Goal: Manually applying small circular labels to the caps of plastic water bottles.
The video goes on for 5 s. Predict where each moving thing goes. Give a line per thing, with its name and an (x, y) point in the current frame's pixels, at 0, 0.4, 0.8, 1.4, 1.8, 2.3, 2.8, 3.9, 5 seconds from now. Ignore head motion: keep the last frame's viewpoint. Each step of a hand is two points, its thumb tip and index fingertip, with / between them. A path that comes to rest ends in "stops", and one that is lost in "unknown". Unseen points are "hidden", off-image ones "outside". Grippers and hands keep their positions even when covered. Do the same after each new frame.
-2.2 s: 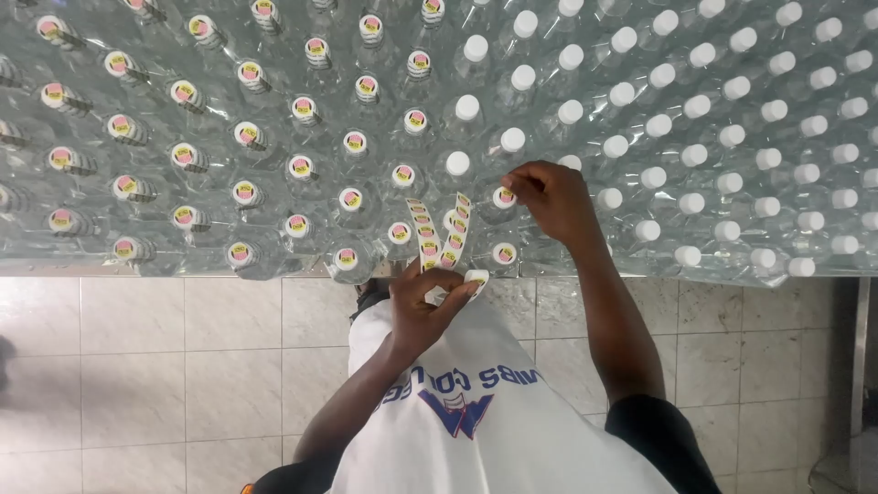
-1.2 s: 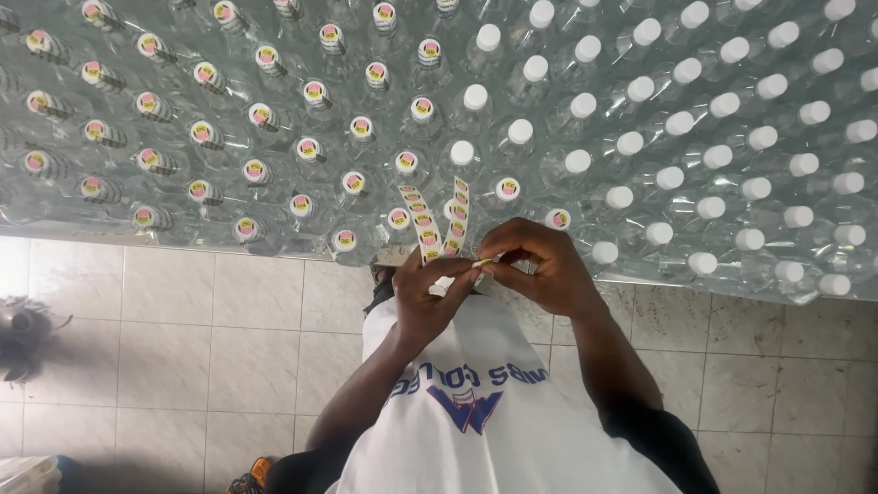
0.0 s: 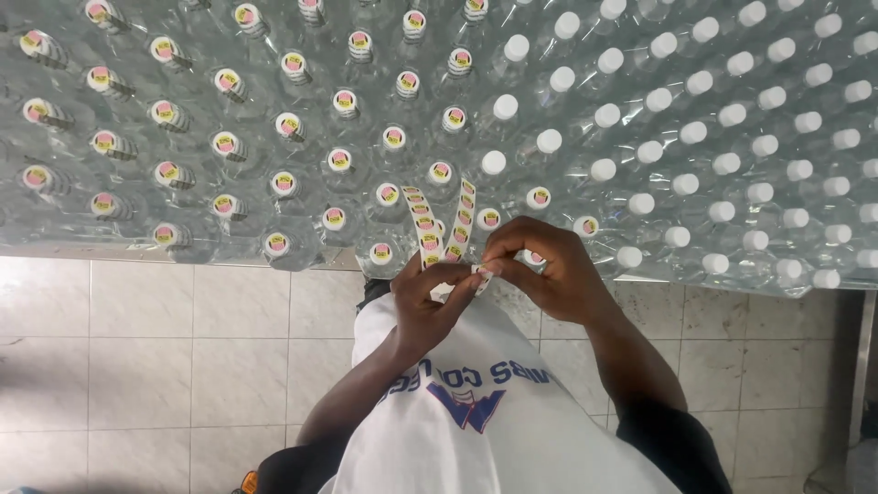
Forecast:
bunch of white label strips: (444, 240) (440, 244) (434, 243) (431, 245) (425, 257) (429, 259) (439, 245) (496, 230) (435, 297)
round pink and yellow label: (486, 270) (500, 161) (498, 161) (493, 160) (500, 160) (496, 167) stops
round pink and yellow label: hidden hidden hidden hidden hidden hidden hidden (533, 278) (602, 173)
left hand: (481, 277)/(475, 276) (476, 278)/(469, 283) (469, 279)/(462, 284) (470, 280)/(461, 280) (461, 293)/(458, 293) (463, 291)/(460, 292) (491, 296)/(479, 263) (509, 282)/(509, 278) (414, 373)/(413, 360)
right hand: (488, 266)/(486, 260) (509, 152)/(508, 154) (504, 155)/(503, 155) (485, 160)/(503, 149) (499, 141)/(502, 148) (472, 296)/(464, 271) (494, 276)/(492, 260) (550, 277)/(552, 264) (606, 168)/(611, 172)

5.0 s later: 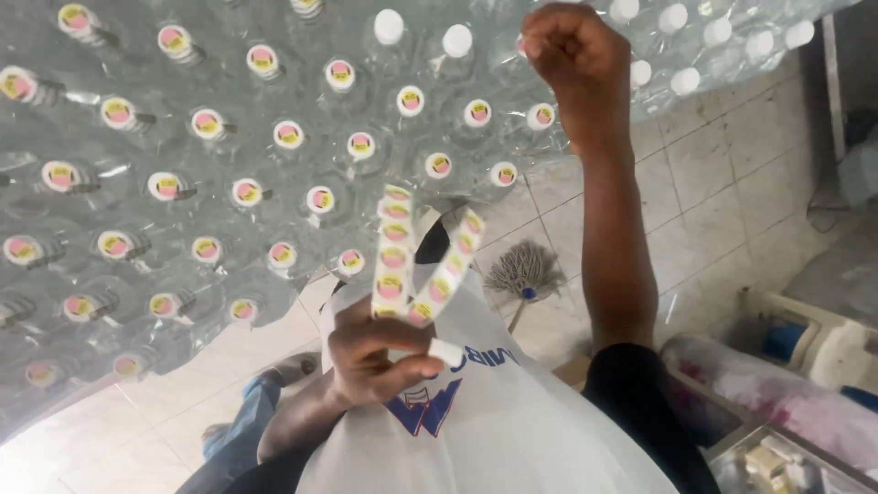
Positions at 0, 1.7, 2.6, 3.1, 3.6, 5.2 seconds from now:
bunch of white label strips: (416, 279) (384, 285) (340, 290) (286, 302) (257, 362) hidden
left hand: (433, 364)/(427, 350) (382, 381)/(373, 366) (322, 368)/(320, 369) (339, 377)/(342, 379) outside/(354, 490) unknown

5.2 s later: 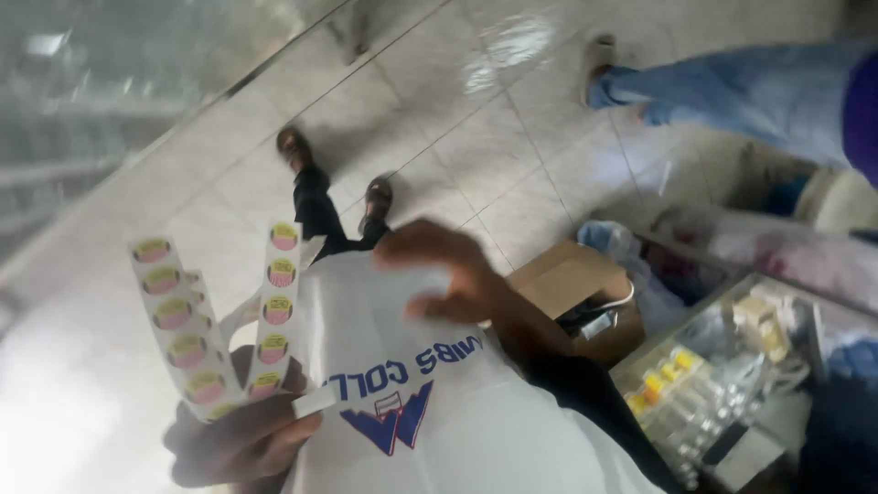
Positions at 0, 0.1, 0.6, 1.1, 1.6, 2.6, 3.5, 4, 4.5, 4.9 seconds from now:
bunch of white label strips: hidden (242, 283) outside (313, 23) outside outside outside outside outside outside
right hand: (403, 289)/(391, 250) (352, 367)/(327, 317) (158, 248)/(122, 225) (329, 136)/(322, 97) outside outside outside outside outside outside

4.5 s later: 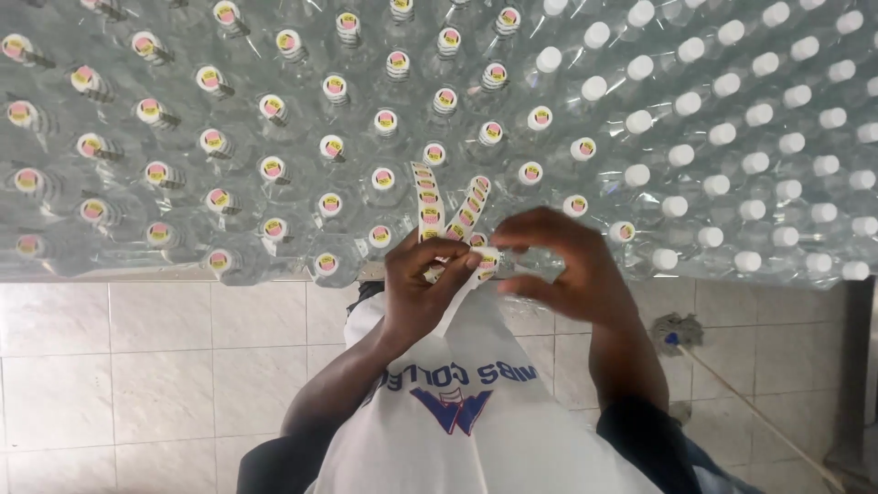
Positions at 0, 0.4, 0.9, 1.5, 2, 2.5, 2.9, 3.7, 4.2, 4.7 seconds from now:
bunch of white label strips: (447, 222) (445, 221) (448, 220) (457, 243) (444, 233) (445, 233) (444, 240) (466, 226) (480, 230) (501, 245)
round pink and yellow label: (487, 261) (495, 253) (496, 262) (616, 65) (595, 78) stops
round pink and yellow label: hidden hidden hidden hidden hidden hidden hidden (524, 275) (530, 279) (659, 195)
left hand: (478, 259)/(474, 256) (488, 270)/(479, 230) (483, 268)/(483, 260) (485, 295)/(478, 295) (469, 284)/(461, 284) (469, 284)/(461, 283) (468, 290)/(460, 293) (503, 282)/(498, 255) (497, 278)/(507, 273) (530, 295)/(524, 294)
right hand: (502, 268)/(497, 227) (499, 262)/(501, 239) (501, 263)/(499, 247) (613, 75)/(614, 73) (602, 75)/(597, 75) (590, 80)/(604, 62) (592, 59)/(593, 79) (515, 279)/(514, 264) (526, 280)/(529, 272) (650, 196)/(655, 193)

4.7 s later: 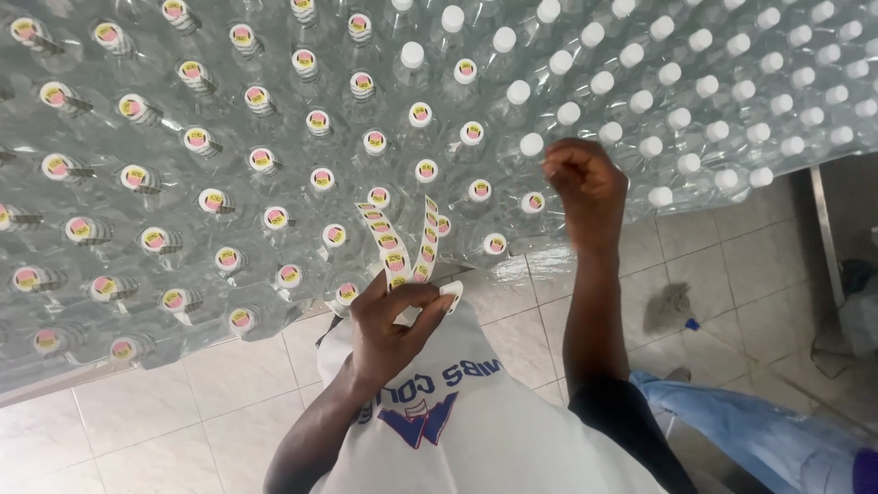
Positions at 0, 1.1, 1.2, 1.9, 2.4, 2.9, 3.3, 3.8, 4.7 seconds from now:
bunch of white label strips: (407, 255) (397, 250) (396, 250) (396, 245) (373, 255) (375, 251) (377, 250) (372, 254) (353, 252)
round pink and yellow label: (547, 165) (530, 139) stops
round pink and yellow label: hidden hidden hidden hidden (431, 283) (427, 285) (423, 286) (427, 65) (418, 49)
left hand: (450, 296)/(443, 297) (436, 293)/(428, 296) (437, 295)/(429, 297) (436, 283)/(429, 289) (416, 289)/(418, 280) (424, 291)/(420, 277) (421, 290)/(416, 286) (408, 297)/(402, 301) (388, 290)/(385, 295)
right hand: (543, 167)/(547, 162) (533, 135)/(540, 112) (526, 130)/(540, 98) (449, 299)/(440, 261) (433, 291)/(423, 277) (432, 285)/(425, 282) (427, 282)/(420, 287) (424, 67)/(432, 68) (421, 42)/(424, 43)

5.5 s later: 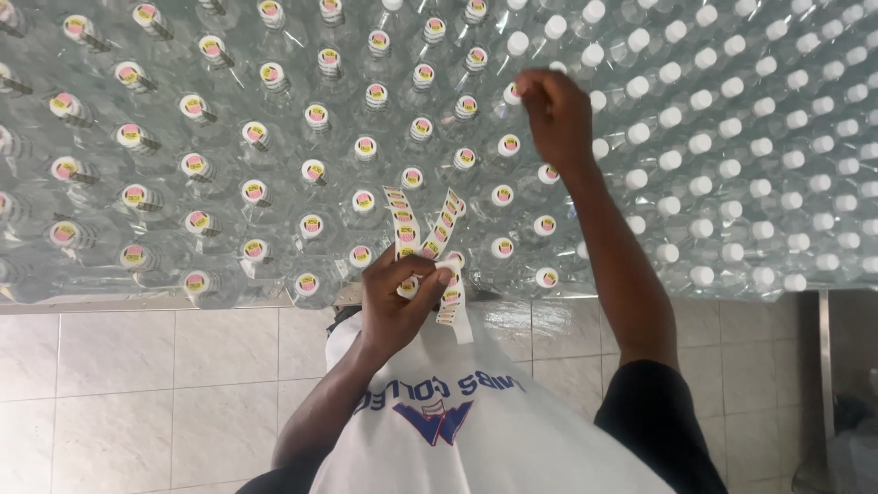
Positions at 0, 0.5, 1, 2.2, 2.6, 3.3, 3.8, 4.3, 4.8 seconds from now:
bunch of white label strips: (423, 240) (420, 226) (432, 228) (418, 220) (419, 218) (460, 231) (465, 244) (495, 264) (508, 279)
round pink and yellow label: hidden (469, 261) (474, 259) (560, 81) (558, 82) (560, 82) (560, 82) (560, 82) hidden
round pink and yellow label: hidden hidden hidden hidden hidden (494, 263) (498, 286) (523, 307) (622, 281)
left hand: (449, 273)/(440, 286) (467, 274)/(455, 247) (469, 266)/(468, 260) (449, 249)/(445, 251) (451, 252)/(447, 253) (489, 272)/(482, 272) (487, 288)/(492, 281) (508, 308)/(506, 308) (522, 326)/(519, 326)
right hand: (524, 93)/(518, 89) (476, 267)/(468, 250) (482, 261)/(481, 255) (561, 78)/(562, 78) (560, 68)/(566, 58) (501, 281)/(498, 257) (501, 290)/(498, 275) (546, 303)/(547, 294) (631, 281)/(631, 280)

